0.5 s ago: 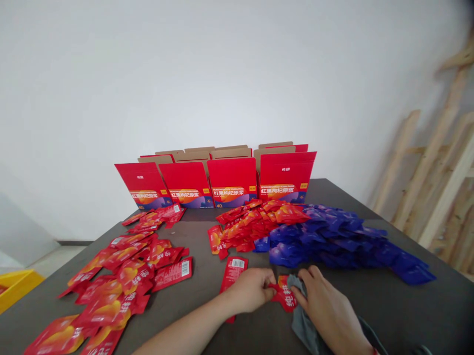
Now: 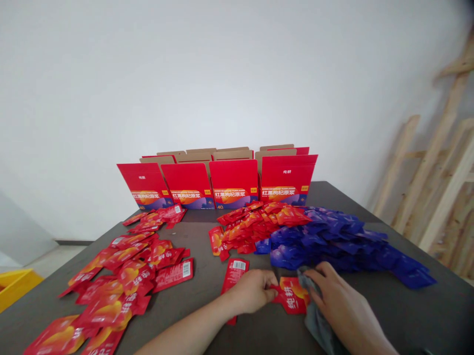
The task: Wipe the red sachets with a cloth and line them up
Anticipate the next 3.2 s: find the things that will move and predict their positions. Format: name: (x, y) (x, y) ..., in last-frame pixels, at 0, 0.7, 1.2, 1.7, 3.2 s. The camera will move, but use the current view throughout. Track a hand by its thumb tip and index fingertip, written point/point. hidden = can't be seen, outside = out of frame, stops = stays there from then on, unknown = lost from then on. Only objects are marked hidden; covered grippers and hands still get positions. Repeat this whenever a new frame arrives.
grey cloth: (316, 311) (303, 316) (344, 314) (341, 307) (339, 327)
red sachet: (294, 296) (297, 292) (295, 282) (269, 210) hidden
red sachet: (234, 278) (234, 278) (234, 278) (234, 278) (294, 305)
left hand: (274, 296)/(276, 295) (273, 295)/(278, 295) (274, 266)/(273, 268) (261, 195)/(265, 192) (269, 311)/(270, 295)
right hand: (314, 286)/(305, 278) (316, 316)/(293, 297) (349, 303)/(335, 290) (344, 298)/(332, 286) (332, 298)/(324, 292)

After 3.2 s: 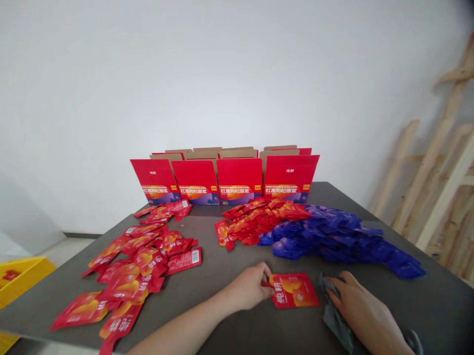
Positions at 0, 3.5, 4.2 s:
grey cloth: (335, 311) (329, 309) (312, 308)
red sachet: (172, 242) (276, 294) (283, 300)
left hand: (270, 295)/(272, 282) (255, 317)/(247, 288) (265, 316)/(258, 298)
right hand: (329, 286)/(322, 281) (321, 285)/(315, 276) (302, 284)/(297, 275)

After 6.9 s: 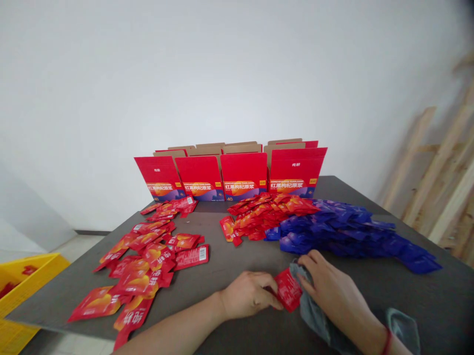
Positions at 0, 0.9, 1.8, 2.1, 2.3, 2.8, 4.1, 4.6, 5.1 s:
grey cloth: (313, 306) (308, 303) (332, 283) (334, 292) (335, 294) hidden (322, 301) (303, 307) (340, 300)
red sachet: (290, 288) (287, 289) (274, 199) hidden hidden hidden hidden hidden hidden
red sachet: (184, 242) (184, 242) (184, 242) (184, 242) (186, 244) (228, 234) (300, 278) (287, 283) (306, 285)
left hand: (279, 307)/(283, 314) (272, 304)/(271, 308) (269, 187)/(267, 187) (238, 207)/(233, 205) (222, 220)/(217, 216) (233, 240)/(237, 240) (292, 297)/(291, 292) (291, 303)/(290, 288) (280, 283)/(279, 281)
right hand: (302, 274)/(299, 270) (299, 274)/(297, 271) (330, 274)/(328, 272) stops

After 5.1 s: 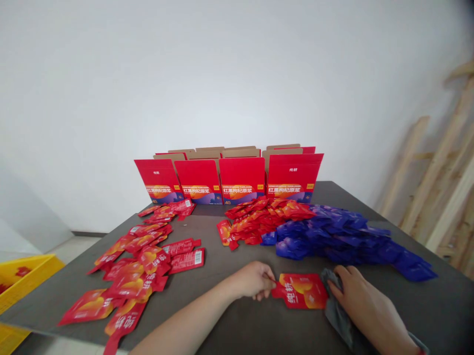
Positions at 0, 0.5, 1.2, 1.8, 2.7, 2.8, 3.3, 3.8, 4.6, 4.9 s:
grey cloth: (336, 308) (318, 322) (311, 301) (336, 303) (327, 293) (326, 292) (329, 301) (329, 300) (315, 341) (333, 328)
red sachet: (302, 291) (300, 290) (296, 285) (304, 284) (264, 210) (267, 203) hidden hidden hidden hidden
red sachet: (180, 248) (180, 248) (180, 248) (180, 248) (180, 248) (180, 248) (180, 245) (181, 243) (302, 320) (309, 319)
left hand: (275, 288)/(275, 286) (274, 287)/(276, 287) (283, 295)/(276, 295) (283, 296)/(275, 296) (261, 190)/(262, 191) (266, 184)/(265, 185) (253, 203)/(250, 200) (204, 233)/(202, 230) (291, 328)/(282, 326) (293, 328)/(281, 325)
right hand: (328, 280)/(330, 280) (317, 302)/(313, 296) (305, 275)/(302, 269) (328, 272)/(329, 273) (325, 275)/(325, 274) (325, 274)/(325, 273) (324, 274)/(325, 274) (324, 275)/(325, 274) (313, 307)/(308, 303) (329, 298)/(325, 294)

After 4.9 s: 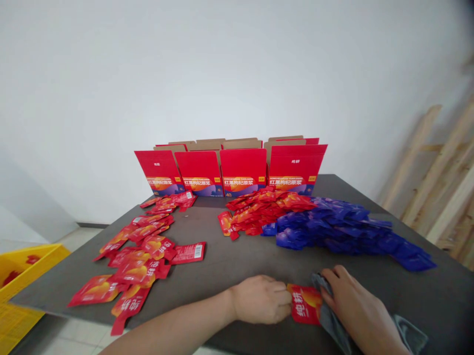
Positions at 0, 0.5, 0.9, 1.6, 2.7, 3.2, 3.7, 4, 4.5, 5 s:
grey cloth: (330, 314) (309, 327) (363, 322) (308, 310) hidden hidden hidden (328, 286) (330, 297) (318, 301)
red sachet: (307, 305) (322, 300) (321, 301) (292, 287) (272, 194) (273, 197) hidden hidden hidden hidden
red sachet: hidden hidden hidden hidden hidden hidden hidden hidden (255, 253) (269, 260)
red sachet: hidden hidden hidden hidden hidden hidden (188, 199) (193, 200) (238, 242) (236, 240)
left hand: (291, 313)/(280, 310) (297, 318)/(284, 316) (295, 306)/(290, 306) (281, 285)/(284, 275) (268, 179)/(273, 181) (251, 184)/(248, 183) (194, 204)/(183, 197) (196, 204)/(191, 198) (226, 255)/(229, 245) (251, 264)/(258, 245)
right hand: (327, 286)/(323, 282) (309, 305)/(300, 300) (358, 295)/(357, 292) (301, 281)/(300, 277) unknown

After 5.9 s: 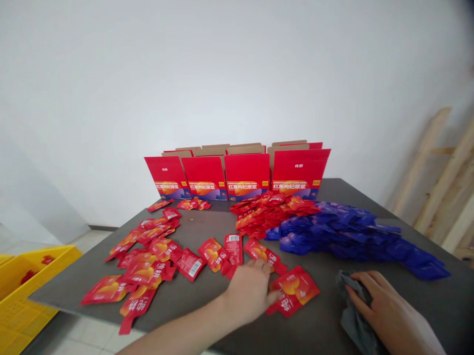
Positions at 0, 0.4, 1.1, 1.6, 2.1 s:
grey cloth: (355, 312) (305, 317) (305, 316) (348, 310) (315, 292)
red sachet: (294, 290) (284, 297) (295, 290) (308, 285) (304, 298)
left hand: (285, 296)/(277, 276) (276, 312)/(269, 295) (286, 297)/(288, 281) (281, 290)/(285, 282) (289, 303)/(283, 302)
right hand: (342, 286)/(343, 280) (294, 291)/(289, 285) (302, 295)/(295, 286) (344, 285)/(344, 283) (320, 299)/(307, 287)

